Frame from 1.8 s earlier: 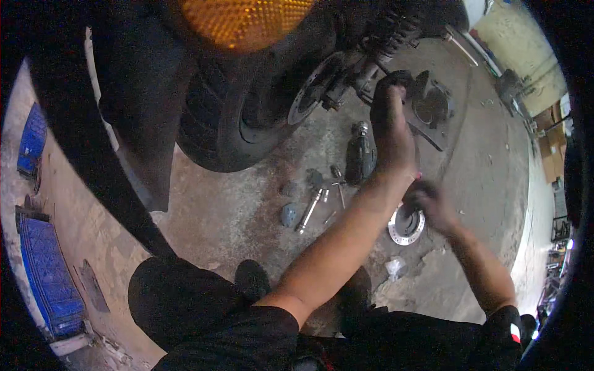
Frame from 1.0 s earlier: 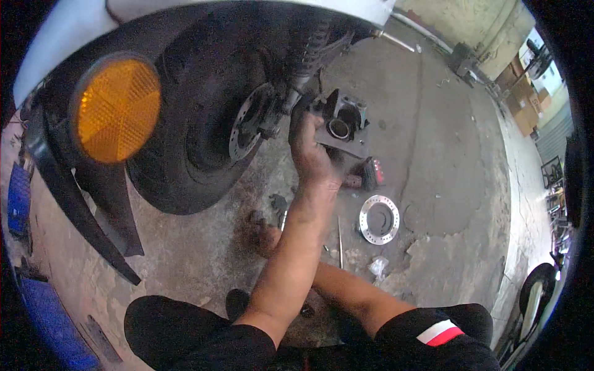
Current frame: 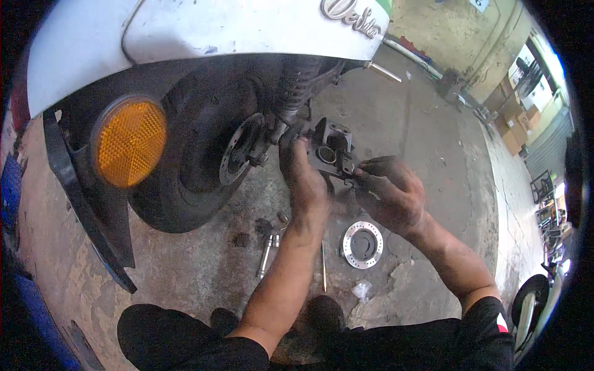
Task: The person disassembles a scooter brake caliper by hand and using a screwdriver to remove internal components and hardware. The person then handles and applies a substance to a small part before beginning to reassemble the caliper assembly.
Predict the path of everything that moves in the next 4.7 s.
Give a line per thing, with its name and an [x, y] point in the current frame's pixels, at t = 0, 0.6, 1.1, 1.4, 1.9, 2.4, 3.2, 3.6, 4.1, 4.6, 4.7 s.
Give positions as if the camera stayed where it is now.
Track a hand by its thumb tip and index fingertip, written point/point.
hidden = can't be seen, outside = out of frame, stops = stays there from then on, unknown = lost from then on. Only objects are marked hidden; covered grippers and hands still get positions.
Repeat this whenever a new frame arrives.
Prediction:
black brake caliper with bracket: [330, 150] [334, 150] [339, 147] [337, 152] [324, 162] [331, 162] [315, 169] [299, 175] [313, 175] [308, 175] [305, 176]
blue-gray brake pad: [351, 175] [337, 159] hidden hidden hidden hidden hidden hidden hidden [307, 175] [305, 176]
left hand: [302, 139]/[314, 132] [316, 146]/[323, 139] [333, 148]/[327, 138] [334, 150]/[336, 153] [315, 160]/[317, 158] [319, 156]/[317, 152] [309, 163]/[313, 161] [295, 162]/[300, 153] [286, 169]/[293, 160] [290, 168]/[299, 158] [284, 165]/[294, 156]
right hand: [357, 199]/[362, 172] [345, 179]/[345, 160] [349, 164]/[354, 158] [352, 171]/[354, 157] [338, 170]/[345, 167] [338, 162]/[348, 165] [323, 173]/[317, 153] [306, 181]/[300, 167] [311, 195]/[323, 150] [336, 194]/[340, 162] [346, 210]/[347, 192]

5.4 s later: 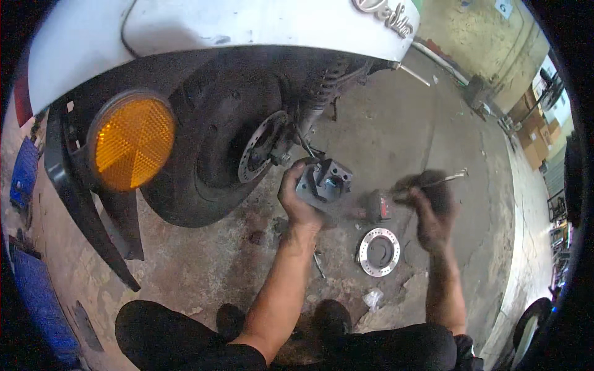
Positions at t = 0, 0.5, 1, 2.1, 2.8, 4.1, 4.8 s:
black brake caliper with bracket: [325, 184] [320, 182] [318, 181] [335, 169] [345, 166] [312, 161] [346, 160]
thick silver hex key: [434, 183] [398, 145] [455, 179] [356, 284] stops
screwdriver with yellow and black handle: hidden hidden hidden [315, 275] [390, 247] [343, 267] [342, 271]
left hand: [293, 166]/[313, 157] [289, 163]/[308, 156] [290, 165]/[307, 158] [299, 152]/[316, 143] [324, 161]/[328, 157] [281, 144]/[303, 129] [320, 148]/[326, 143]
right hand: [413, 193]/[415, 182] [368, 156]/[373, 144] [416, 185]/[416, 170] [306, 283]/[313, 271] [392, 268]/[392, 243] [327, 287]/[329, 281] [369, 251]/[369, 230]

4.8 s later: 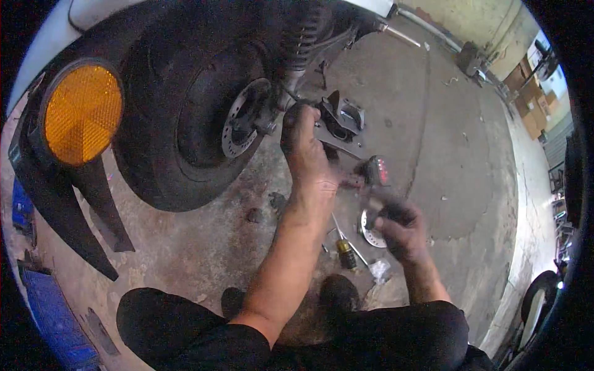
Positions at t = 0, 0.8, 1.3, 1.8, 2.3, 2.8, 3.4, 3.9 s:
black brake caliper with bracket: [338, 121] [345, 123] [345, 126] [335, 130] [312, 128] [298, 122] [327, 126] [331, 125]
small metal pad pin: [325, 248] [325, 248] [325, 248] [325, 248] [325, 248] [313, 232] [307, 188] [287, 57]
left hand: [308, 109]/[315, 104] [328, 117]/[329, 112] [329, 121]/[327, 112] [317, 126]/[315, 110] [278, 122]/[293, 94] [265, 117]/[283, 84] [294, 125]/[312, 107] [299, 114]/[327, 98]
right hand: [372, 220]/[370, 197] [359, 158]/[368, 144] [361, 146]/[372, 141] [363, 170]/[366, 162] [347, 238]/[353, 237] [313, 238]/[313, 233] [377, 174]/[375, 161] [354, 68]/[351, 57]

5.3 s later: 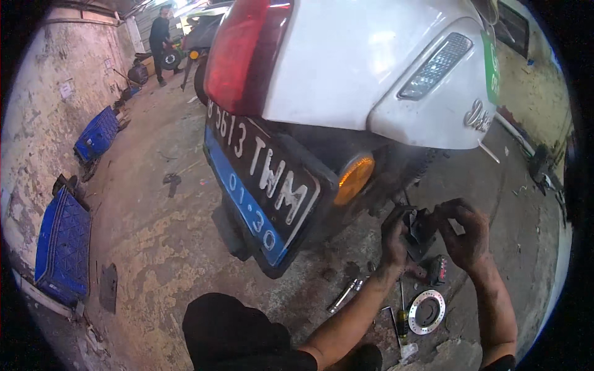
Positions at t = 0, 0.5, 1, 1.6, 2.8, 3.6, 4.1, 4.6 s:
black brake caliper with bracket: [419, 232] [422, 230] [419, 233] [405, 236] [396, 233] [400, 235] stops
thin long hex key: [394, 290] [394, 290] [394, 290] [394, 290] [394, 290] [394, 290] [394, 290] [376, 286]
small metal pad pin: [432, 216] [448, 220] [452, 228] hidden [408, 219] hidden hidden [413, 226]
small metal pad pin: hidden hidden hidden hidden [394, 309] [423, 235] [413, 236] [415, 236]
left hand: [401, 213]/[415, 207] [408, 220]/[415, 213] [409, 223]/[419, 216] [385, 218]/[398, 213] [382, 209]/[392, 205] [386, 216]/[399, 212] [382, 220]/[394, 215] [387, 216]/[393, 211]
right hand: [443, 220]/[442, 211] [449, 223]/[448, 221] [438, 236]/[439, 229] [421, 226]/[428, 226] [394, 309]/[394, 304] [427, 236]/[431, 231] [415, 234]/[425, 229] [377, 288]/[379, 284]

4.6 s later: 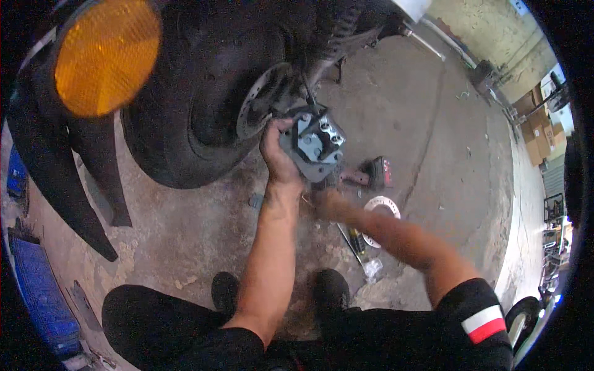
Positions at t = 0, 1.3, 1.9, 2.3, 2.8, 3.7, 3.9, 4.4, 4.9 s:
black brake caliper with bracket: [314, 144] [323, 137] [325, 137] [325, 139] [321, 141] [328, 146] [322, 144] [327, 134] [338, 132]
thin long hex key: [310, 202] [368, 100] [367, 99] [363, 115] [371, 129] [379, 144] [368, 150] [393, 122] [394, 108]
left hand: [286, 119]/[296, 111] [291, 118]/[312, 113] [299, 119]/[316, 113] [298, 119]/[313, 114] [302, 124]/[316, 119] [313, 136]/[321, 122] [308, 139]/[321, 124] [317, 145]/[313, 110] [331, 140]/[331, 113]
right hand: [313, 205]/[314, 199] [390, 95]/[395, 70] [377, 97]/[398, 63] [423, 80]/[413, 65] [413, 130]/[420, 117] [394, 157]/[390, 150] [389, 168]/[390, 161] [405, 139]/[404, 131] [420, 124]/[414, 115]

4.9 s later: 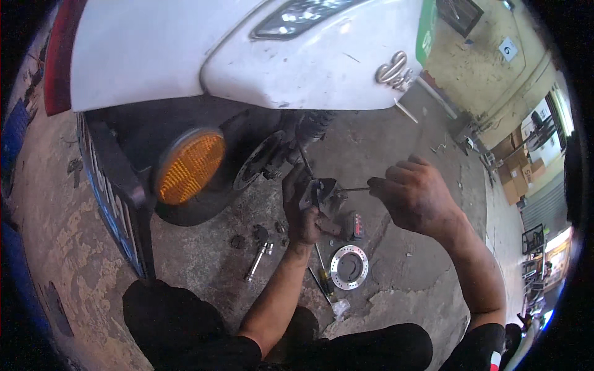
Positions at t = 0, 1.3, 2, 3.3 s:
black brake caliper with bracket: [319, 196] [307, 206] [296, 187] [295, 192]
thin long hex key: [362, 189] [347, 200] [345, 166] [349, 177]
left hand: [313, 202]/[315, 179] [294, 197]/[303, 176] [285, 162]/[304, 166] [284, 164]/[301, 166]
right hand: [384, 196]/[380, 189] [365, 209]/[361, 193] [401, 138]/[372, 148] [408, 151]/[379, 157]

